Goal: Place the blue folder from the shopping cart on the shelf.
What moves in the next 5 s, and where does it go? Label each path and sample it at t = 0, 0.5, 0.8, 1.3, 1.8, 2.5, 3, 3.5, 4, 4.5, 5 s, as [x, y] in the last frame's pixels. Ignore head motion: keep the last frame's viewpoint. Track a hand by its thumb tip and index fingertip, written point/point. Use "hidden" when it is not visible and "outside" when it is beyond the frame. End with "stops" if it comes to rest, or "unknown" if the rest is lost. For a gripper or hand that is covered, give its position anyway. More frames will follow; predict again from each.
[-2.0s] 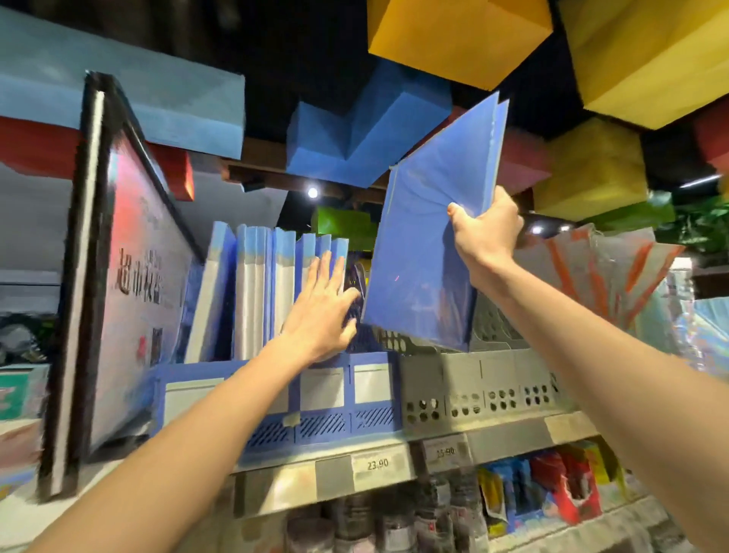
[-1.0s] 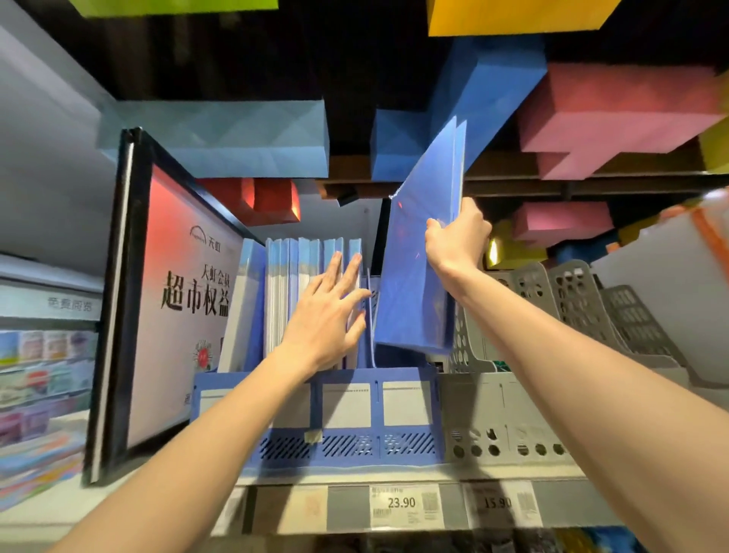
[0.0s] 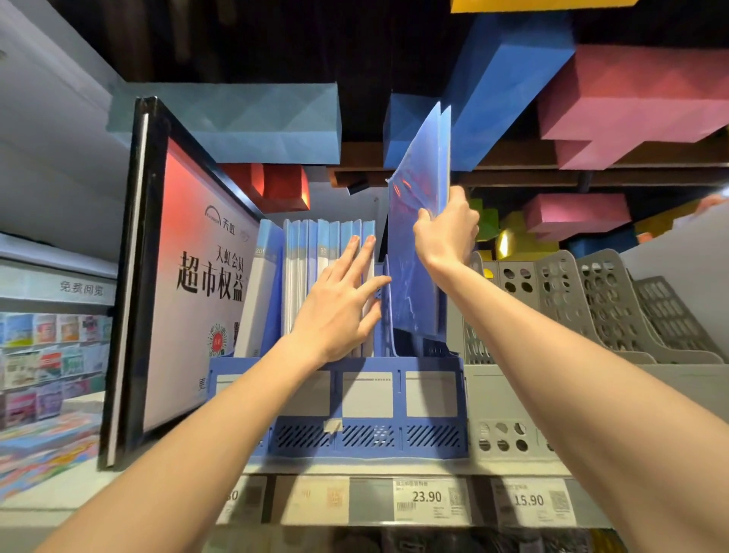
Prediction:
pair of blue folders: [418, 226] [416, 250] [408, 248] [406, 251] [411, 262] [407, 267] [412, 278] [403, 280] [414, 288] [423, 288] [429, 286]
left hand: [379, 299]/[385, 277] [380, 301]/[386, 276] [383, 307]/[389, 272] [384, 309]/[391, 264] [384, 309]/[382, 252] stops
right hand: [424, 207]/[446, 190] [420, 237]/[435, 228] [411, 236]/[428, 223] [412, 245]/[426, 236] [420, 264]/[428, 259] [406, 270]/[419, 265] [416, 314]/[419, 294] [399, 318]/[402, 291] [423, 305]/[434, 299] [431, 305]/[447, 287] [428, 294]/[456, 272]

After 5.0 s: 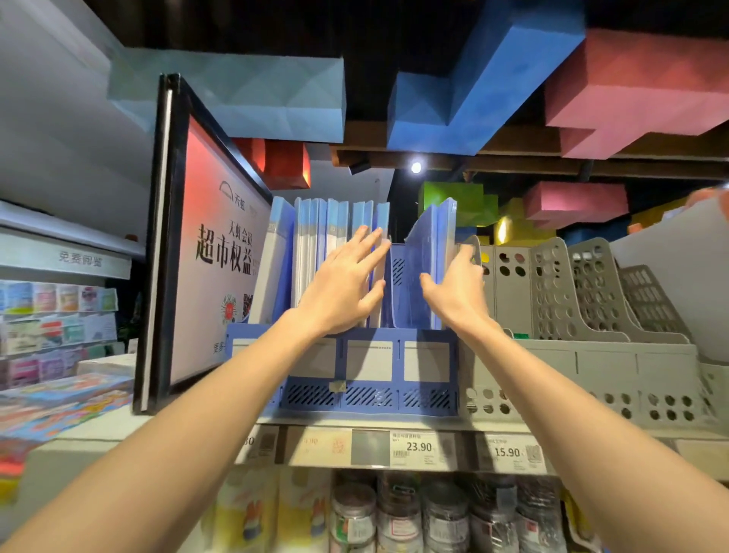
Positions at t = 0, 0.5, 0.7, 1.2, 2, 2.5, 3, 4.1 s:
left hand: [384, 278]/[386, 236] [282, 294]/[290, 300] [196, 322]/[203, 331] outside unknown
right hand: [429, 273]/[456, 254] [323, 289]/[324, 298] [240, 313]/[238, 317] outside unknown

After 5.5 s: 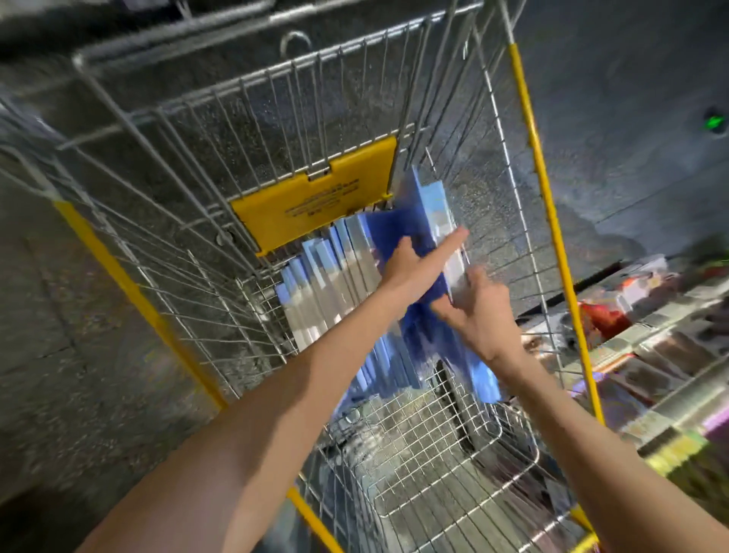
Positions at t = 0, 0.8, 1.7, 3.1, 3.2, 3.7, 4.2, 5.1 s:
pair of blue folders: [444, 279] [456, 303] [476, 309] [515, 331] [532, 335] outside hidden hidden
left hand: [469, 225]/[425, 244] [498, 325]/[500, 329] [516, 328]/[524, 318] [668, 270]/[647, 329] [694, 282]/[657, 331] outside unknown
right hand: [434, 300]/[461, 294] [498, 361]/[482, 329] [519, 367]/[509, 328] [601, 426]/[605, 369] [691, 458]/[673, 410] unknown

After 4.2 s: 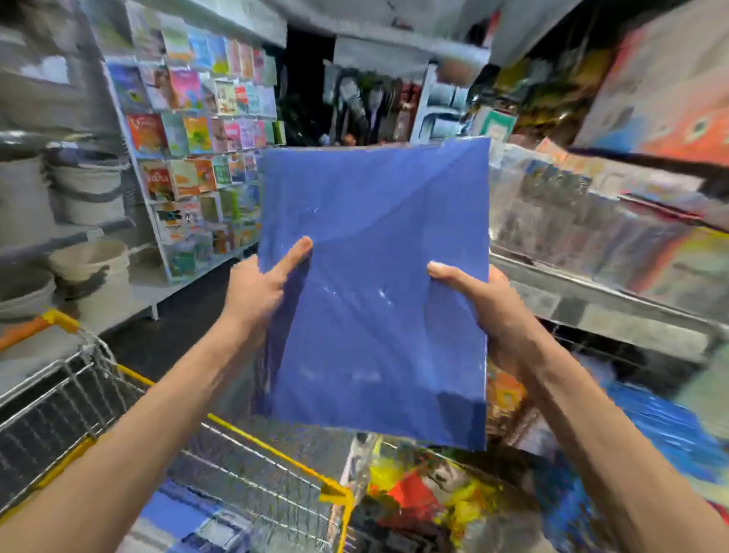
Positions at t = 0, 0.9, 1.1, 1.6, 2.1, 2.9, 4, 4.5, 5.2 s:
pair of blue folders: [376, 294] outside outside outside outside outside outside outside outside
left hand: [310, 236]/[308, 251] outside outside outside outside outside outside outside outside
right hand: [429, 268]/[425, 254] outside outside unknown

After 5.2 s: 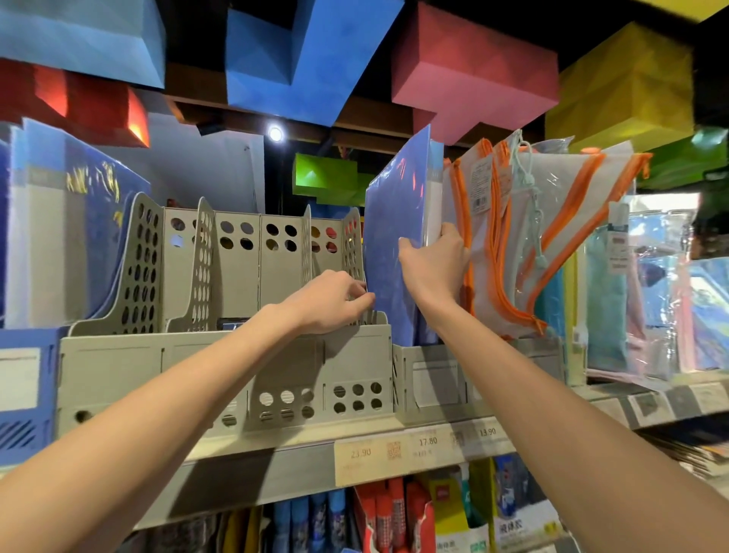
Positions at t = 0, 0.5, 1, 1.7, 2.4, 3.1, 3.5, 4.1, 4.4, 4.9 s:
pair of blue folders: [404, 237] [392, 249] [390, 244] [357, 257] hidden hidden hidden hidden hidden hidden
left hand: [371, 295]/[362, 314] [357, 285]/[364, 279] [344, 288]/[351, 276] [131, 261]/[148, 267] unknown
right hand: [407, 235]/[426, 236] [381, 263]/[421, 255] [369, 297]/[409, 270] [215, 253]/[220, 240] unknown

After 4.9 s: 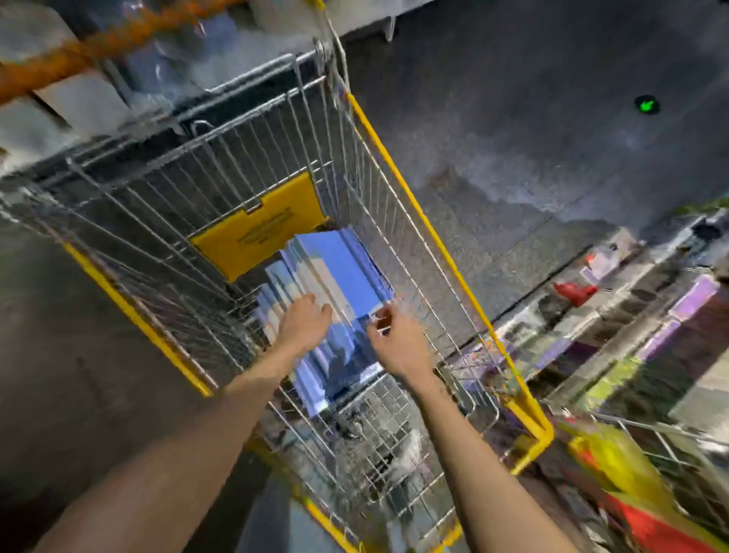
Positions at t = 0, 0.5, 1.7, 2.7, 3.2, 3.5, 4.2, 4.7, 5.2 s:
pair of blue folders: [339, 285] [339, 285] [352, 288] [382, 271] [380, 271] [380, 274] [382, 234] [406, 219] [442, 271]
left hand: [325, 303]/[311, 298] [321, 294]/[304, 286] [312, 291]/[313, 283] [355, 262]/[354, 267] [351, 264]/[352, 267] [356, 262]/[356, 263] [343, 220]/[345, 232] [363, 200]/[386, 218] [403, 239]/[435, 251]
right hand: [366, 325]/[374, 321] [332, 303]/[356, 290] [330, 303]/[362, 291] [375, 270]/[379, 288] [384, 274]/[384, 286] [375, 278]/[375, 289] [378, 261]/[393, 258] [421, 346]/[455, 339] [495, 498]/[533, 459]

